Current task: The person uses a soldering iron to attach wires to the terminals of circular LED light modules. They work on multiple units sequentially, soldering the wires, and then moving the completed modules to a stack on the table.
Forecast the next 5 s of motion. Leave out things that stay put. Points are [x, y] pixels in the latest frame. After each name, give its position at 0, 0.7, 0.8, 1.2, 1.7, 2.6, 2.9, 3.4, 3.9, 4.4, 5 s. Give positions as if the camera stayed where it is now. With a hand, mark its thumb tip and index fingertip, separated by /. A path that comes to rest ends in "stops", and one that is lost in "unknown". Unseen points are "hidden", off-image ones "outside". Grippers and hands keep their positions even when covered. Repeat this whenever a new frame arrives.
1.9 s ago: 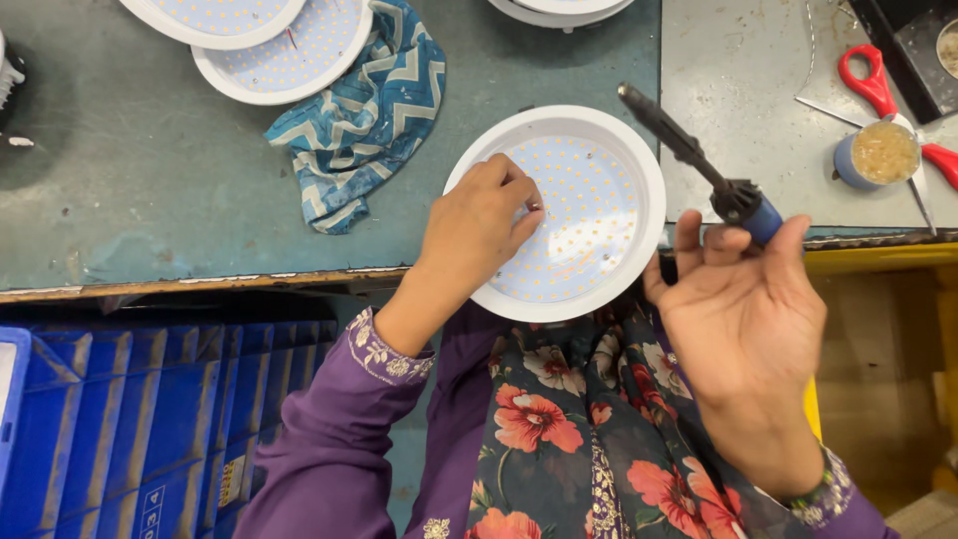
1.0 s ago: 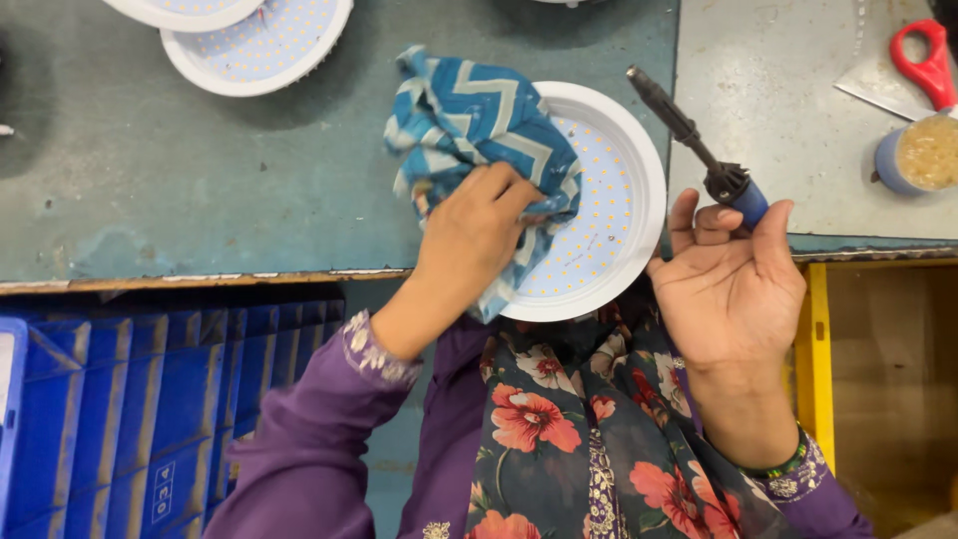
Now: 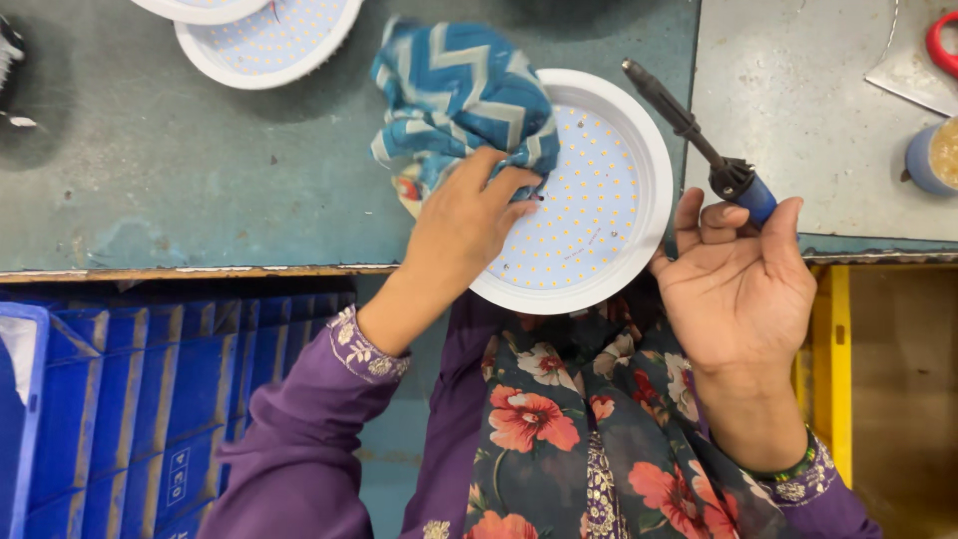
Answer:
blue-handled soldering iron: [729, 175] [719, 185] [728, 184] [726, 180] [711, 175] [705, 180] [703, 180] [708, 179] [703, 180] [712, 179] [776, 209]
blue and white zigzag cloth: [464, 117] [359, 67] [346, 70] [317, 77] stops
left hand: [530, 214]/[527, 185] [322, 78]/[298, 31] [315, 101]/[275, 41] [509, 194]/[502, 186] [518, 174]/[516, 164] [527, 184]/[519, 171] [527, 186]/[522, 172] [511, 183]/[525, 170] [524, 176]/[510, 159] [528, 201]/[530, 181] [517, 199]/[511, 186]
right hand: [803, 200]/[745, 189] [801, 209]/[743, 198] [819, 208]/[755, 197] [815, 206]/[750, 208] [799, 197]/[732, 198] [795, 198]/[731, 201] [793, 199]/[730, 202] [798, 200]/[730, 207] [793, 199]/[730, 204] [805, 211]/[747, 205] [857, 218]/[810, 197]

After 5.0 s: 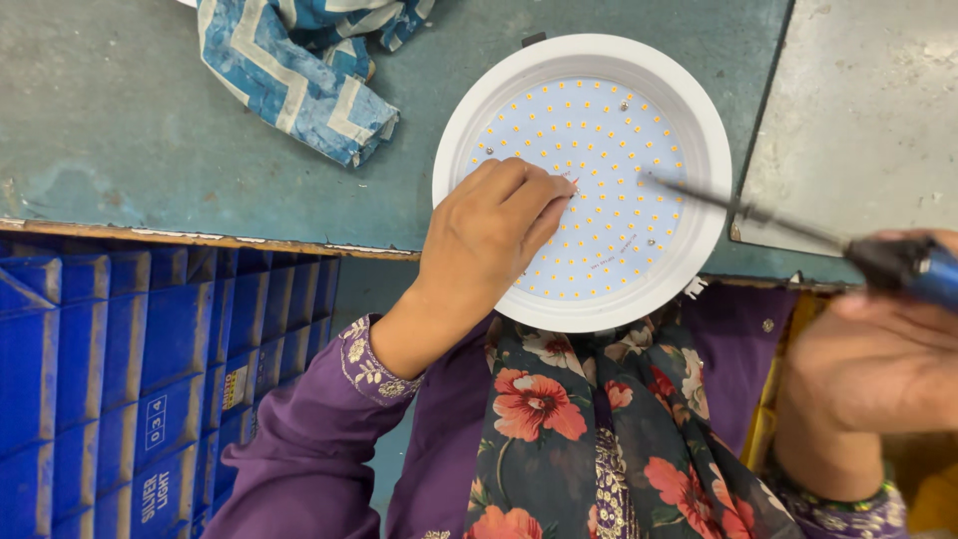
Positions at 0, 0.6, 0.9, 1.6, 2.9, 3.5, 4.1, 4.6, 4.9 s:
blue-handled soldering iron: [880, 259] [774, 260] [737, 249] [708, 248] [701, 250] [681, 268] [823, 276] outside outside
round white LED module: [581, 183] [581, 183] [581, 183] [581, 183] [581, 183] [581, 183] [581, 183] [567, 182] [548, 166]
left hand: [562, 207]/[559, 194] [546, 217]/[547, 195] [544, 225]/[547, 193] [546, 214]/[544, 199] [544, 216]/[540, 201] [543, 215]/[539, 202] [545, 215]/[537, 207] [465, 307]/[476, 287] [627, 313]/[615, 278]
right hand: outside/[929, 253] [909, 308]/[870, 252] [874, 301]/[837, 243] [847, 314]/[818, 251] [822, 344]/[806, 272] [783, 384]/[787, 302] outside/[898, 279] outside outside

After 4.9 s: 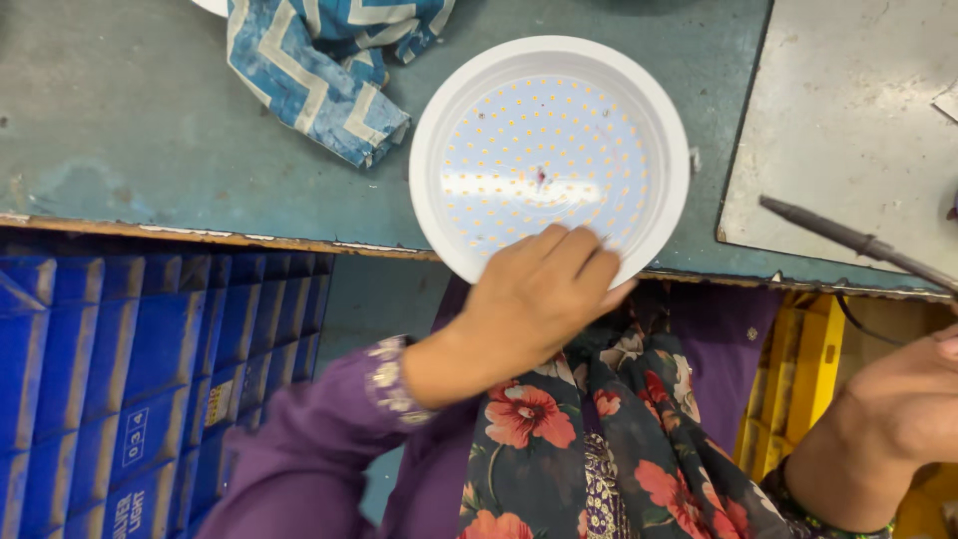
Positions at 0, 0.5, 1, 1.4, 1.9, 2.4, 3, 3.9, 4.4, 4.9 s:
blue-handled soldering iron: [951, 287] [953, 289] [937, 292] [936, 285] [924, 287] [807, 273] [756, 256] [749, 257] stops
round white LED module: [549, 169] [589, 158] [584, 179] stops
left hand: [626, 301]/[616, 267] [577, 177]/[549, 149] [573, 171]/[566, 150] [573, 176]/[581, 164] [570, 182]/[567, 168] [559, 192]/[559, 181] [549, 191]/[556, 181] [547, 191]/[552, 182] stops
right hand: [930, 342]/[922, 339] [944, 358]/[952, 374] [939, 363]/[927, 381] [941, 356]/[939, 374] [904, 331]/[882, 331] [898, 313]/[855, 275] [890, 333]/[819, 263] [872, 326]/[816, 266] [852, 319]/[830, 282] [854, 347]/[829, 286]

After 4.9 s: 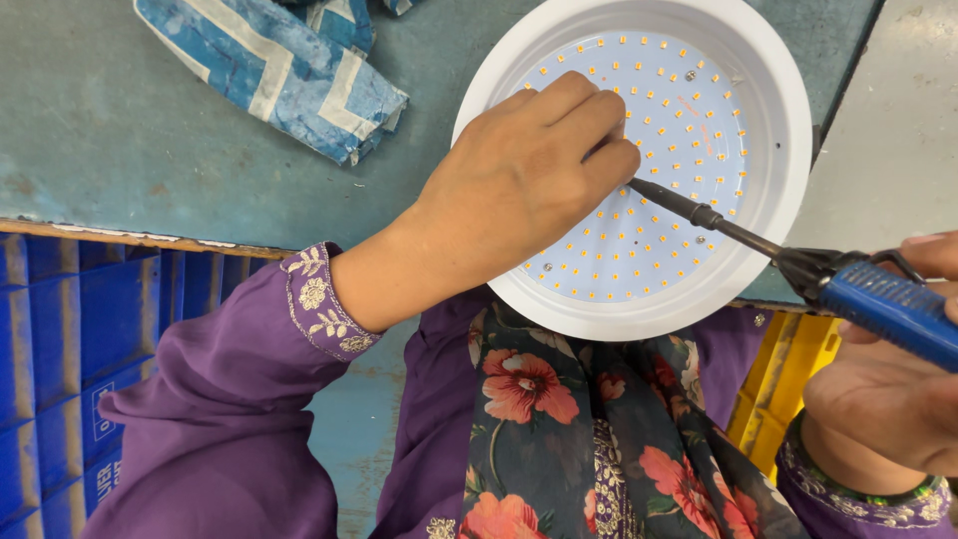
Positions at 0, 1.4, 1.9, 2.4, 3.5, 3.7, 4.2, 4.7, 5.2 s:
blue-handled soldering iron: [807, 271] [860, 253] [850, 258] [837, 267] [838, 280] [855, 278] [878, 276] [862, 273] [864, 271]
left hand: [591, 175]/[592, 168] [596, 171]/[589, 166] [586, 178]/[588, 168] [594, 172]/[587, 170] [588, 177]/[583, 174] [595, 178]/[583, 174] [593, 182]/[582, 179] stops
right hand: [939, 397]/[907, 312] outside/[885, 278] outside/[887, 279] outside/[883, 302] outside/[885, 327] outside/[888, 321] outside/[903, 307] outside/[905, 291] outside/[909, 292]

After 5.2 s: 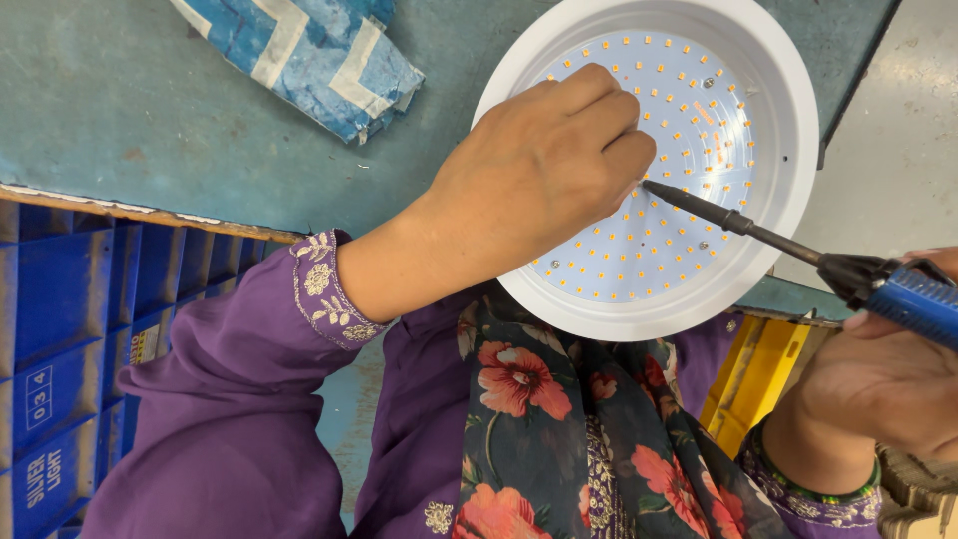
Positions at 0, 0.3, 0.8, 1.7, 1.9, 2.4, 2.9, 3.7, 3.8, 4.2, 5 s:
blue-handled soldering iron: [850, 275] [872, 279] [848, 271] [862, 282] [854, 278] [899, 274] outside [956, 301] [954, 303] [940, 312] [902, 322]
round white LED module: [644, 162] [644, 162] [644, 162] [644, 162] [644, 162] [644, 162] [634, 143] outside outside hidden hidden
left hand: [605, 169]/[598, 170] [606, 169]/[600, 170] [606, 168]/[598, 169] [607, 166]/[599, 166] [603, 169]/[599, 169] [609, 167]/[599, 171] [514, 344]/[614, 236] outside outside outside outside
right hand: outside/[888, 296] outside/[891, 295] outside/[890, 292] outside/[888, 306] outside/[888, 309] outside/[910, 310] outside/[943, 317] unknown

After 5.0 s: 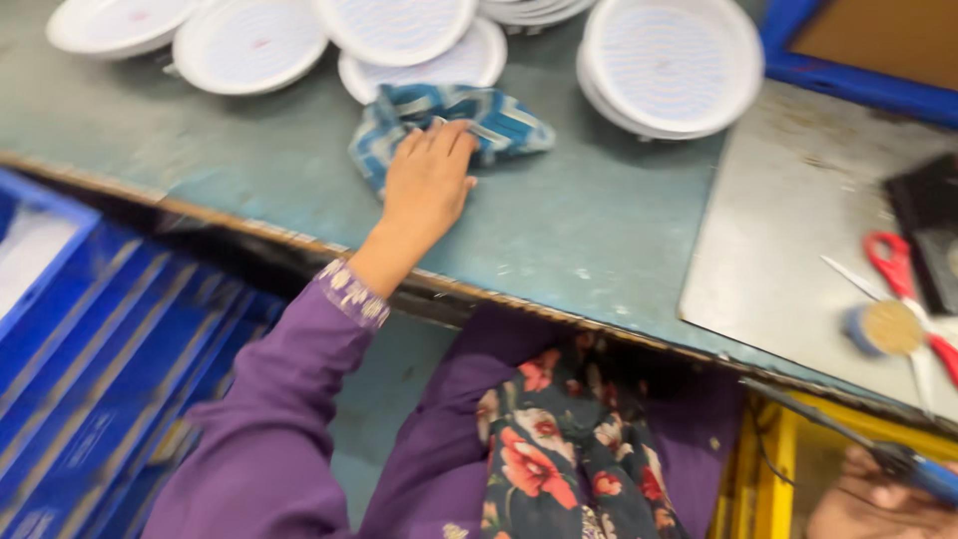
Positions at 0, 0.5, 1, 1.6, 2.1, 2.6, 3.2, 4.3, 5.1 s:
blue-handled soldering iron: [894, 458] [909, 497] [922, 490] [946, 482] [805, 308] [774, 306] [760, 314] [834, 353] [783, 390]
blue and white zigzag cloth: [437, 132] [499, 179] stops
round white LED module: [674, 60] [687, 27] [669, 141] [644, 293] [631, 294] [642, 288] [633, 294] [643, 290] [643, 290]
left hand: [480, 182]/[481, 141] [674, 89]/[680, 73] unknown
right hand: [955, 525]/[922, 486] outside/[952, 533] outside outside [884, 384]/[846, 338] [855, 368]/[808, 331] [836, 374]/[798, 338] [897, 424]/[832, 390] [878, 438]/[810, 411]

